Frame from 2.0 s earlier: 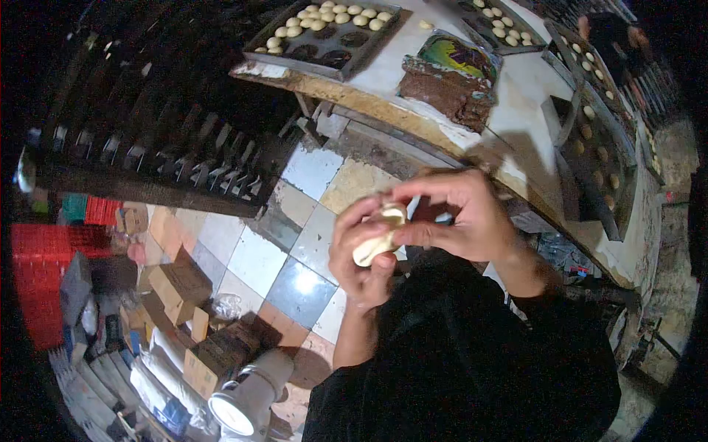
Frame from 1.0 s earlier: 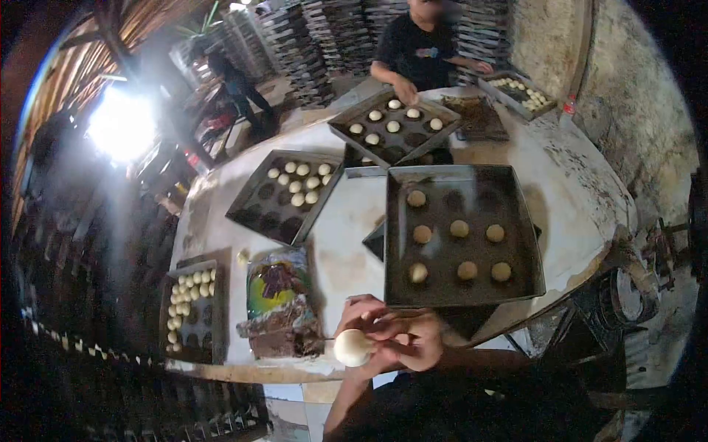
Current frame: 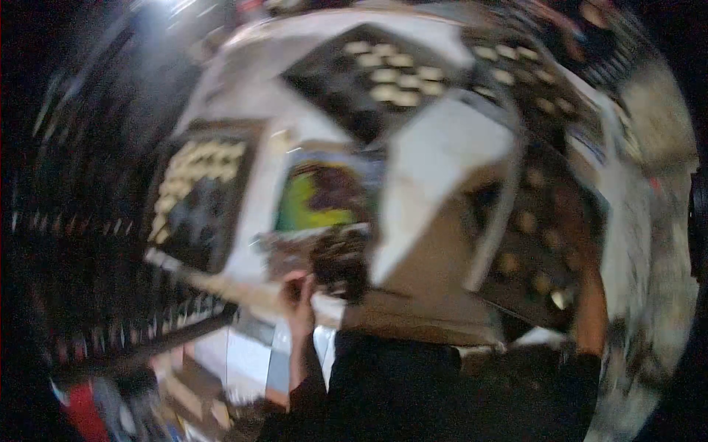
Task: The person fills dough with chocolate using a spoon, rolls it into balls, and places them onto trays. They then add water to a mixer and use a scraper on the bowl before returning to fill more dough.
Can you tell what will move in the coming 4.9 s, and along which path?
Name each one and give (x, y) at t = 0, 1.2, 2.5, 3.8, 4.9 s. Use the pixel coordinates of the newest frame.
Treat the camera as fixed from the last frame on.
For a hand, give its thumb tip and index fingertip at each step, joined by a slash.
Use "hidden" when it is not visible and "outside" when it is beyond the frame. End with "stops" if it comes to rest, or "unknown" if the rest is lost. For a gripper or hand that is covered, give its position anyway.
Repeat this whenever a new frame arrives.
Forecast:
dough ball: hidden (370, 289) (268, 377) (268, 307) (235, 387)
metal spoon: hidden hidden (369, 287) (348, 299) (382, 285)
left hand: (309, 277)/(301, 276) (365, 310)/(343, 264) (255, 378)/(267, 363) (258, 310)/(263, 296) (259, 399)/(223, 376)
right hand: (554, 207)/(559, 189) (368, 307)/(369, 275) (383, 301)/(375, 288) (357, 302)/(358, 304) (248, 399)/(243, 394)

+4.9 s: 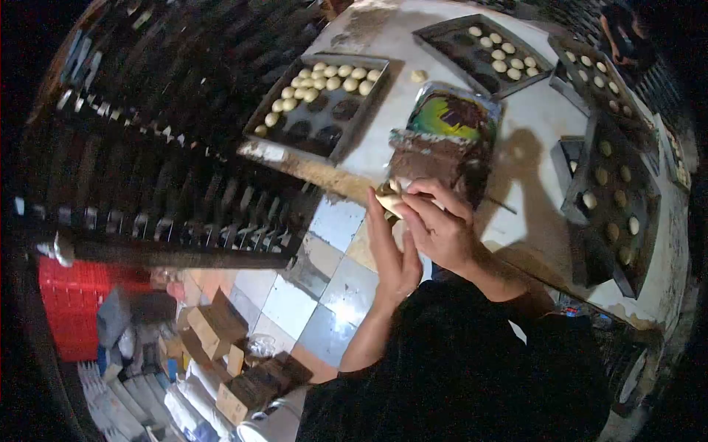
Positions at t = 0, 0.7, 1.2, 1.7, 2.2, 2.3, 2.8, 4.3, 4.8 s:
dough ball: (389, 199) (344, 355) (584, 210) (606, 171) (637, 200) (647, 199) hidden hidden hidden
left hand: (410, 224)/(371, 193) (370, 348)/(336, 324) (594, 239)/(584, 202) (621, 182)/(613, 179) (625, 220)/(622, 210) (630, 210)/(626, 198) (530, 155)/(526, 150) unknown
right hand: (401, 217)/(404, 202) (353, 365)/(347, 349) (585, 244)/(599, 227) (642, 186)/(640, 174) (640, 202)/(637, 194) (652, 197)/(648, 194) (634, 203)/(639, 191) unknown

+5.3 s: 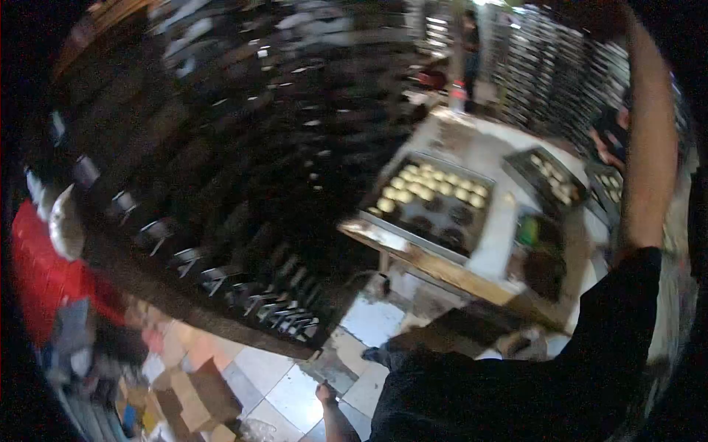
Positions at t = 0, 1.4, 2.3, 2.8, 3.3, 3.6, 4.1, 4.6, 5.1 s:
dough ball: (374, 212) (374, 212) (393, 200) (584, 250) (600, 289) (543, 337) (543, 322) (523, 301) (529, 290)
metal spoon: (566, 295) (566, 295) (566, 295) (566, 295) (566, 295) (566, 295) (559, 289) (558, 294) (549, 296)
dark metal baking tray: (581, 13) (639, 277) stops
left hand: (322, 379)/(326, 379) (459, 367)/(458, 366) (392, 205)/(382, 200) (590, 254)/(583, 226) (611, 286)/(605, 274) (549, 336)/(549, 334) (547, 316)/(546, 313) (528, 294)/(519, 291) (533, 283)/(526, 280)

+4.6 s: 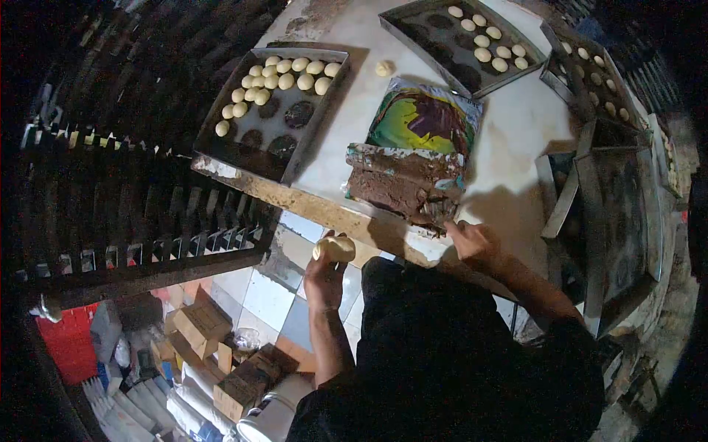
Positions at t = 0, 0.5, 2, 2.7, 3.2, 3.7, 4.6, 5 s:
dough ball: (335, 249) (348, 229) (270, 379) outside (545, 419) (631, 300) hidden hidden
dough ball: (240, 108) (240, 108) (240, 108) (240, 108) hidden hidden (240, 122) (268, 98)
metal spoon: (442, 224) (428, 222) (471, 227) stops
left hand: (321, 250)/(328, 233) (335, 233)/(342, 218) (301, 361)/(293, 316) (271, 427)/(301, 417) (544, 385)/(546, 357) (583, 303)/(589, 290) (243, 110)/(241, 119) (277, 97)/(260, 93)
right hand: (457, 239)/(450, 224) (446, 239)/(437, 226) (315, 347)/(308, 324) (299, 421)/(289, 414) (521, 376)/(523, 370) (615, 287)/(613, 277) (640, 220)/(647, 203) (575, 237)/(575, 225)

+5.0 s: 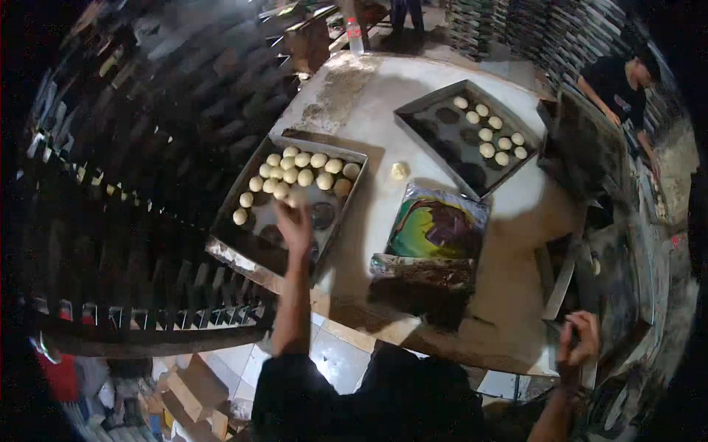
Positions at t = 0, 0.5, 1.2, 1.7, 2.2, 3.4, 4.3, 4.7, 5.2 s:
dough ball: (293, 200) (517, 375) outside (381, 393) (381, 353) (376, 392) outside (535, 431) (573, 364)
metal spoon: (478, 320) (478, 320) (478, 320) (470, 311) (449, 316) (483, 319) stops
left hand: (306, 205)/(290, 198) (511, 390)/(513, 354) outside/(371, 439) (366, 400)/(379, 379) (371, 356)/(371, 339) (403, 416)/(360, 395) outside (570, 440)/(572, 408) (590, 370)/(594, 359)
right hand: (570, 327)/(570, 317) (518, 388)/(527, 375) (368, 441)/(364, 429) (480, 323)/(477, 308) (465, 328)/(455, 319) (389, 417)/(394, 409) outside (558, 434)/(566, 432) (602, 373)/(607, 363)

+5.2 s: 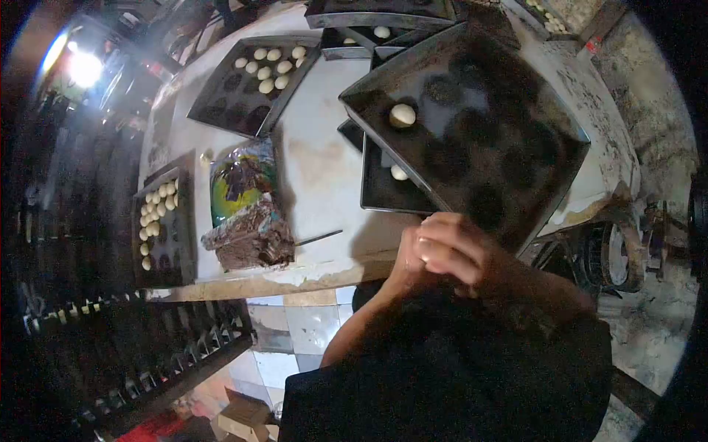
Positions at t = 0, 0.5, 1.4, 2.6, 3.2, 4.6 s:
dough ball: (425, 250) (433, 211) (444, 146) stops
dough ball: (146, 263) (146, 263) (190, 212) (256, 398) (224, 349) (217, 287)
metal spoon: (314, 239) (314, 239) (314, 239) (314, 239) (301, 242) (261, 272)
left hand: (467, 249)/(462, 232) (257, 240)/(251, 243) (177, 227)/(171, 220) (247, 405)/(256, 393) (214, 355)/(219, 343) (203, 299)/(206, 283)
right hand: (434, 261)/(427, 245) (439, 139)/(436, 101) (239, 197)/(238, 184) (231, 394)/(232, 381) (316, 249)/(303, 241) (219, 282)/(220, 277)

